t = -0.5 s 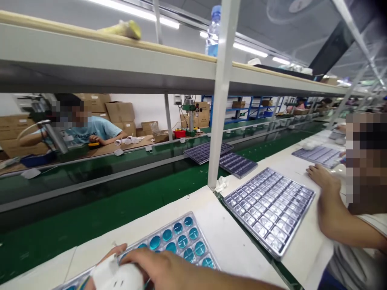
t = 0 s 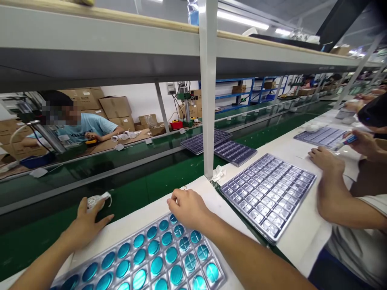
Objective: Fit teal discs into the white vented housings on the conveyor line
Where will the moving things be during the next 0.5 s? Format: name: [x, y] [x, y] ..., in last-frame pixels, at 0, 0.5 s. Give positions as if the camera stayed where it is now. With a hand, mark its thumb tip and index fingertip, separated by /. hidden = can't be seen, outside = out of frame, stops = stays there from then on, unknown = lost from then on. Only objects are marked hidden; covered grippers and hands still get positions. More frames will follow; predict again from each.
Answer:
white vented housing: [96, 203] [73, 214]
left hand: [110, 198]/[98, 199] [143, 274]/[147, 239]
right hand: [170, 199]/[173, 205] [175, 240]/[175, 237]

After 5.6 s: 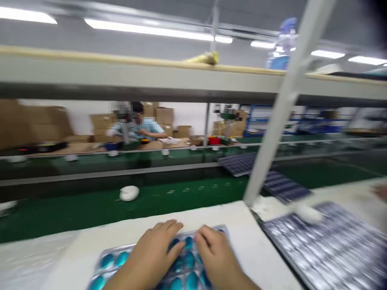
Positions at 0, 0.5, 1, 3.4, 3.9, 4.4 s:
white vented housing: [310, 214] [312, 208] [190, 255] hidden hidden [165, 197]
left hand: [179, 240]/[183, 223] [191, 248]/[191, 231] [178, 239]/[193, 235] unknown
right hand: [195, 235]/[198, 255] [298, 196]/[307, 192] [199, 277]/[216, 208] unknown

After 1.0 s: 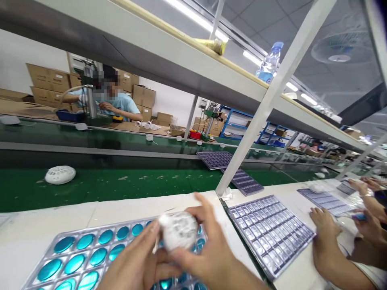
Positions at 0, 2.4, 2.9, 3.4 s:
white vented housing: [179, 231] hidden hidden [146, 182]

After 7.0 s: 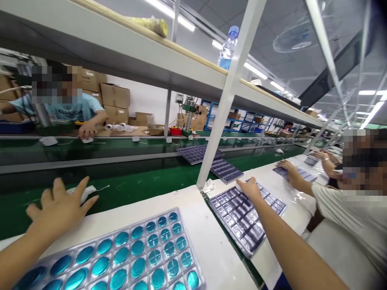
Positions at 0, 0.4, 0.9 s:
white vented housing: [79, 194] [41, 207] [41, 207]
white vented housing: [242, 185] [141, 252] [109, 257]
left hand: [101, 189]/[91, 176] [125, 245]/[144, 235] [93, 246]/[112, 230]
right hand: [242, 178]/[246, 176] [148, 269]/[165, 205] outside/[161, 282]

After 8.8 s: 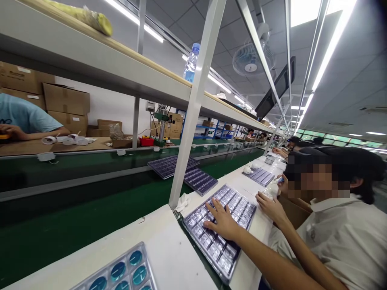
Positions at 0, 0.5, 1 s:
right hand: [205, 222]/[205, 204] [194, 232]/[190, 216] outside

